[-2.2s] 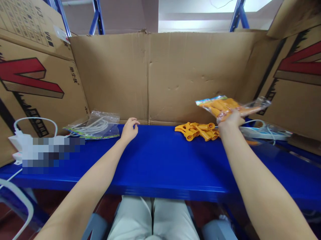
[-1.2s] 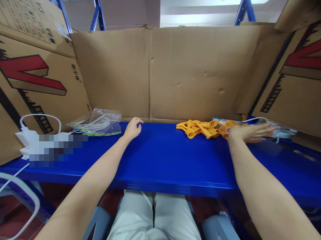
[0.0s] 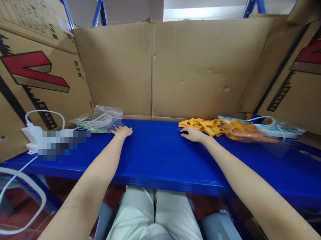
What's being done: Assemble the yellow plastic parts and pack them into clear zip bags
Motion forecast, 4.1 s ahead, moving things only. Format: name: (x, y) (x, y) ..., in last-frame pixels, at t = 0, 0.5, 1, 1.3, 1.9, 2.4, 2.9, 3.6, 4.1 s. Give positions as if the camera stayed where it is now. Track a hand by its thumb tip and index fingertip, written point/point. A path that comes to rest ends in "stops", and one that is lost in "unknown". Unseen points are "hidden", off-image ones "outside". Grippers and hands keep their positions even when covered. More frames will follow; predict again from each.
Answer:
clear zip bag with colored header: (107, 118) (118, 120) (154, 118) (159, 123) (153, 122) (153, 125) (153, 125) (148, 126) (144, 127)
yellow plastic part: hidden hidden hidden hidden hidden (178, 125) (177, 125) (178, 118) (168, 133)
left hand: (131, 128)/(125, 127) (131, 133)/(133, 128) (140, 136)/(150, 131) (142, 132)/(149, 129) (146, 129)/(141, 130) (149, 128)/(140, 128) (153, 132)/(140, 127) (153, 133)/(145, 127) (146, 132)/(146, 127)
right hand: (182, 134)/(179, 132) (182, 134)/(179, 132) (181, 134)/(179, 132) (183, 132)/(180, 131) (187, 132)/(189, 130) (180, 131)/(179, 129) (181, 132)/(181, 129) (183, 122)/(183, 121) (174, 136)/(173, 134)

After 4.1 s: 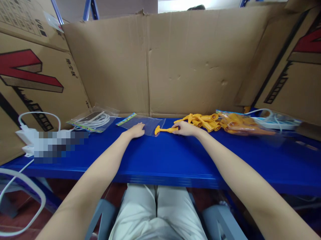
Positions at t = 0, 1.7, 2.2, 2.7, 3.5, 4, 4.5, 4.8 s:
clear zip bag with colored header: (142, 125) (155, 126) (157, 127) (160, 127) (163, 128) (158, 127) (155, 126) (153, 125)
yellow plastic part: (167, 130) (158, 130) (161, 129) (156, 130) (154, 131) (146, 131) (144, 131) (142, 129)
left hand: (145, 130)/(145, 125) (137, 127)/(139, 126) (140, 127)/(145, 127) (143, 128)/(147, 127) (147, 125)/(150, 126) (140, 125)/(141, 123) (138, 125)/(139, 123) (137, 125)/(136, 122)
right hand: (173, 132)/(171, 131) (167, 134)/(163, 126) (169, 132)/(165, 128) (164, 133)/(161, 132) (160, 135)/(156, 130) (175, 125)/(170, 127) (184, 129)/(187, 126) (182, 128)/(185, 127)

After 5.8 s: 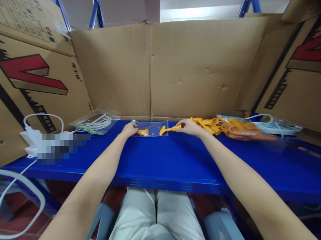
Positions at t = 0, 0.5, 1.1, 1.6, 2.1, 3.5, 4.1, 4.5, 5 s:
clear zip bag with colored header: (151, 129) (158, 132) (165, 134) (165, 134) (165, 134) (161, 133) (159, 130) stops
yellow plastic part: (141, 132) (148, 135) (156, 139) (157, 139) (157, 139) (154, 137) (149, 135) stops
yellow plastic part: (171, 129) (164, 131) (161, 132) (162, 130) (161, 130) (157, 128) (152, 126) stops
left hand: (137, 129)/(137, 127) (144, 130)/(144, 127) (155, 133)/(156, 130) (155, 133)/(158, 129) (154, 132)/(156, 129) (151, 131)/(152, 126) (147, 129)/(146, 124) stops
right hand: (177, 131)/(176, 127) (169, 134)/(169, 131) (166, 135)/(165, 132) (166, 133)/(167, 129) (166, 132)/(166, 129) (169, 132)/(167, 132) (196, 124)/(195, 119) (200, 124)/(198, 121) (197, 118)/(196, 112)

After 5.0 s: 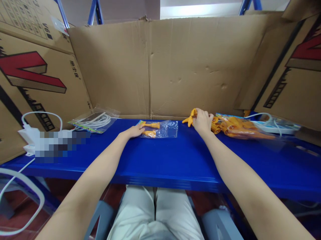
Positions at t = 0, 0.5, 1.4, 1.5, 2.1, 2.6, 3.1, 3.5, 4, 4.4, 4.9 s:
yellow plastic part: (194, 114) (184, 117) (167, 132) (166, 132) (169, 127) (168, 128) (168, 129) (165, 129) (159, 126) (158, 127) (157, 127)
right hand: (197, 117)/(195, 111) (185, 113)/(192, 103) (171, 133)/(171, 132) (171, 135)/(170, 134) (175, 130)/(174, 130) (174, 130)/(173, 130) (173, 130)/(173, 130) (170, 131)/(170, 131) (166, 131)/(163, 128) (168, 129)/(167, 126) (165, 131)/(165, 124)

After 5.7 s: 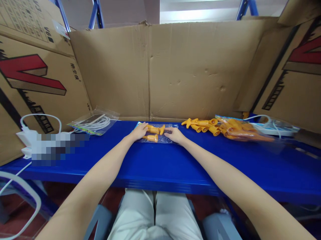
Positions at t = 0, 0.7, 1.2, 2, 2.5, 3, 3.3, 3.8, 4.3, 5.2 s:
yellow plastic part: (190, 123) (190, 122) (189, 121) (169, 128) (167, 129) (160, 134) (154, 133) (153, 133) (152, 132) (150, 132)
yellow plastic part: hidden hidden hidden hidden hidden hidden hidden hidden (187, 125) (178, 132)
right hand: (165, 134)/(161, 130) (196, 127)/(194, 124) (194, 122)/(191, 122) (176, 125)/(177, 123) (174, 127)/(172, 125) (166, 134)/(165, 128) (164, 135)/(163, 130) (172, 128)/(170, 125) (187, 127)/(186, 126) (180, 133)/(175, 131)

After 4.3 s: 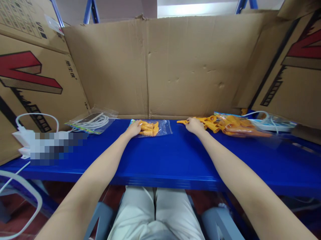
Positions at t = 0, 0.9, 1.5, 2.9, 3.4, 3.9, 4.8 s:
clear zip bag with colored header: (153, 129) (151, 128) (154, 129) (156, 130) (156, 131) (157, 131) (158, 133)
yellow plastic part: (186, 122) (177, 129) (172, 128) (161, 130) (159, 130) (158, 130) hidden
right hand: (186, 125)/(184, 123) (179, 131)/(174, 129) (176, 129)/(173, 127) (168, 127)/(167, 126) (166, 129)/(166, 127) (165, 132)/(165, 128) (174, 124)/(175, 127)

